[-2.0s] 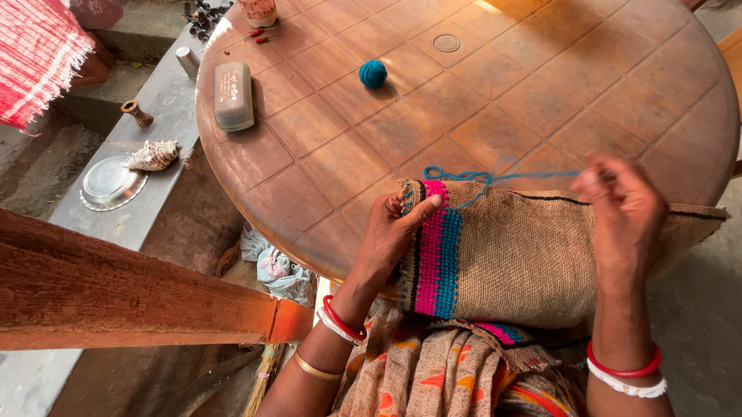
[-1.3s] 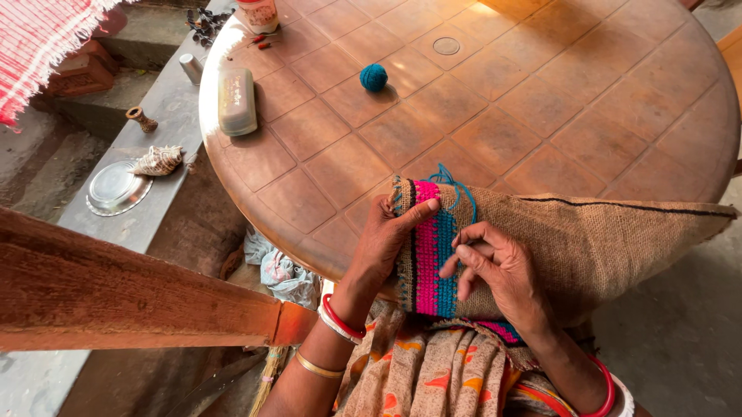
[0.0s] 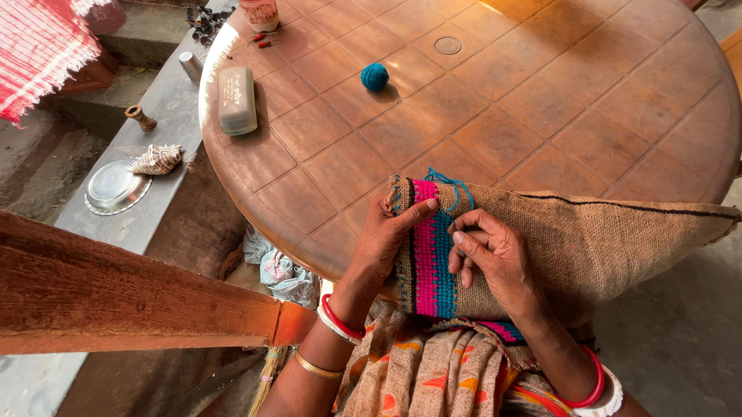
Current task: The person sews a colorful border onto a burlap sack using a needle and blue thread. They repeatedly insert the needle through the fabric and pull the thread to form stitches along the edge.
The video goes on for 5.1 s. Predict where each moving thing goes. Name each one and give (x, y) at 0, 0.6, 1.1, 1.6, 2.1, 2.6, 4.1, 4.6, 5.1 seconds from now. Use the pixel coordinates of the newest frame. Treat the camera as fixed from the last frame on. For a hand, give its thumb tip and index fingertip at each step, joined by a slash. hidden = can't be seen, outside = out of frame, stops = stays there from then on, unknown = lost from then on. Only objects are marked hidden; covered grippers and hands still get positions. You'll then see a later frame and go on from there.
burlap sack with pink and blue border: (539, 253) (536, 252) (538, 252) (541, 252) (540, 251) (554, 253) (571, 256) (531, 257) (510, 259)
strand of blue thread: (457, 185) (454, 189) (453, 188) (455, 183) (452, 183) (450, 182) (456, 194) (530, 191) (487, 187)
left hand: (433, 203)/(432, 204) (431, 201)/(432, 201) (431, 201)/(431, 203) (432, 203)/(433, 203) (430, 204)/(432, 205) (434, 206)/(437, 205) (450, 224)/(443, 211) stops
right hand: (457, 234)/(451, 234) (453, 236)/(448, 235) (453, 235)/(447, 234) (456, 232)/(451, 231) (453, 235)/(449, 227) (457, 226)/(466, 209) (477, 213)/(481, 204) (670, 147)/(668, 163) (490, 207)/(496, 200)

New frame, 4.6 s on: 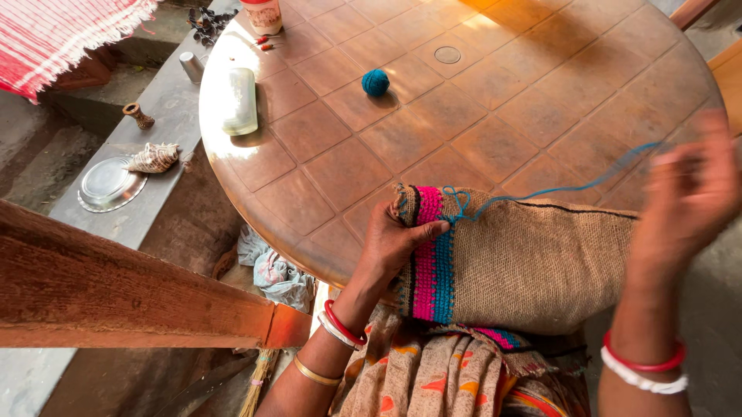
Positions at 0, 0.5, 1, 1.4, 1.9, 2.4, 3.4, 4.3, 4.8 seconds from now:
burlap sack with pink and blue border: (527, 261) (507, 262) (525, 259) (526, 262) (529, 259) (530, 258) (543, 256) stops
strand of blue thread: (527, 196) (486, 190) (548, 194) (555, 203) (571, 225) (572, 208) (555, 202) stops
left hand: (446, 226)/(442, 212) (447, 227)/(442, 213) (446, 225)/(439, 212) (444, 215)/(445, 215) (428, 201)/(429, 199) (419, 194)/(423, 194) stops
right hand: (664, 155)/(662, 171) (489, 210)/(495, 203) (642, 164)/(645, 174) (666, 174)/(663, 158) (703, 203)/(733, 178) outside (460, 233)/(455, 234) (457, 234)/(451, 233) (453, 245)/(453, 229)

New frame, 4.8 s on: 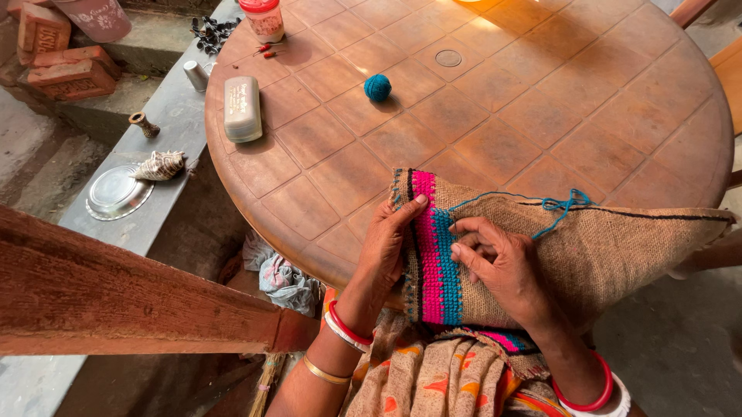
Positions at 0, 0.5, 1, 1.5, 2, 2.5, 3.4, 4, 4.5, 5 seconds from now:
burlap sack with pink and blue border: (545, 257) (505, 266) (523, 263) (527, 255) (524, 263) (521, 264) (533, 261) stops
strand of blue thread: (556, 204) (470, 237) (485, 203) (488, 200) (467, 210) (464, 212) (523, 190) (470, 206) (564, 192) (568, 205)
right hand: (456, 248)/(455, 231) (471, 204)/(472, 191) (538, 150)/(535, 148) (581, 174)/(583, 157) (479, 205)/(472, 194) (475, 219)/(470, 204) (631, 151)/(630, 136) (501, 200)/(501, 194) (625, 167)/(629, 164) (653, 180)/(657, 180)

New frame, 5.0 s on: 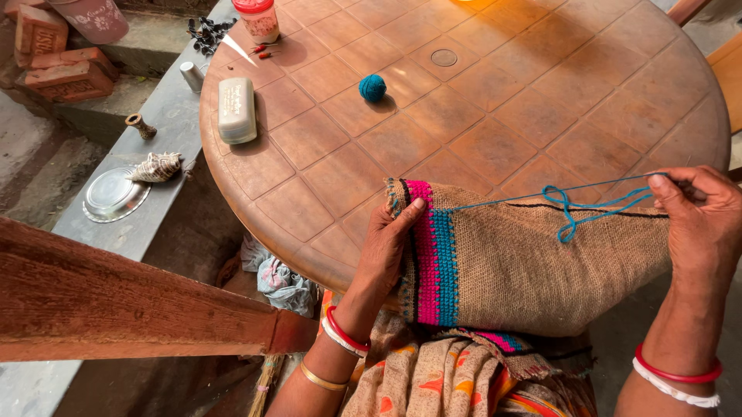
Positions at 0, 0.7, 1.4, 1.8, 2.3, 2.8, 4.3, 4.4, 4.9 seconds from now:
burlap sack with pink and blue border: (527, 261) (533, 262) (544, 261) (545, 260) (543, 258) (552, 260) (509, 276) (507, 277) (532, 263)
strand of blue thread: (566, 206) (562, 196) (558, 183) (560, 183) (557, 182) (557, 184) (469, 216) (467, 217) (596, 185)
left hand: (420, 202)/(427, 204) (448, 221)/(445, 211) (440, 213)/(436, 211) (439, 213)/(437, 211) (436, 212)/(431, 207) (436, 213)/(434, 208) (456, 238)/(452, 217) (456, 238)/(453, 220) (453, 238)/(450, 228)

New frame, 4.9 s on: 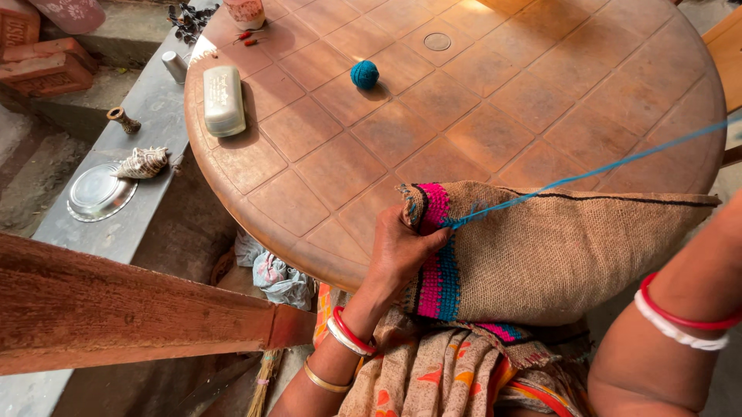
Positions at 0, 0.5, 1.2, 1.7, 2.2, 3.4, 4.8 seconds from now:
burlap sack with pink and blue border: (527, 255) (507, 268) (527, 259) (524, 260) (499, 269) (536, 252) (532, 253)
strand of blue thread: (591, 174) (492, 191) (516, 162) (512, 154) (460, 190) (470, 197) (470, 198)
sewing needle: hidden hidden (620, 118) (611, 112) (475, 214) (450, 230) (446, 232)
left hand: (447, 232)/(444, 221) (450, 233)/(444, 208) (449, 234)/(443, 211) (448, 232)/(441, 211) (445, 233)/(444, 210) (432, 212)/(432, 201) (434, 215)/(431, 207)
right hand: (648, 135)/(653, 129) (481, 229)/(482, 214) (569, 133)/(579, 141) (577, 134)/(575, 123) (472, 220)/(472, 205) (455, 250)/(449, 245) (451, 238)/(448, 239)

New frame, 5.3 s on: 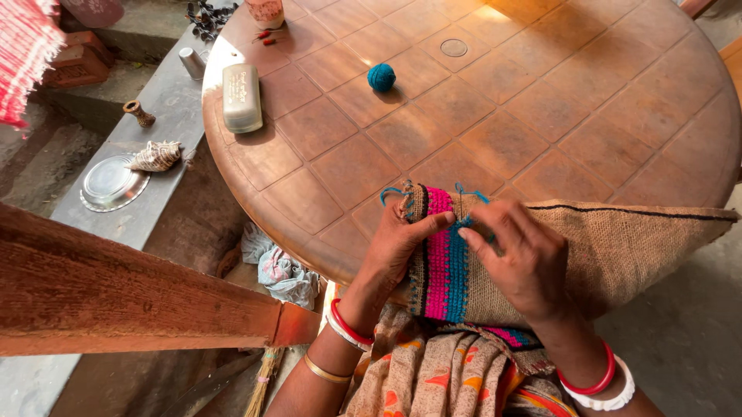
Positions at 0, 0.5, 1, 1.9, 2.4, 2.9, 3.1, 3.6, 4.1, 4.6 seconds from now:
burlap sack with pink and blue border: (574, 255) (530, 262) (534, 267) (537, 259) (538, 258) (545, 263) (538, 264) (521, 267) (536, 265) (522, 286)
strand of blue thread: (471, 195) (483, 208) (501, 219) hidden hidden (586, 214) (604, 190) (593, 190) (599, 191) (588, 201)
left hand: (449, 217)/(446, 212) (460, 236)/(459, 218) (458, 234)/(455, 217) (456, 235)/(453, 225) (455, 234)/(454, 223) (463, 237)/(455, 216) stops
right hand: (463, 234)/(474, 211) (551, 169)/(541, 169) (546, 221)/(534, 209) unknown

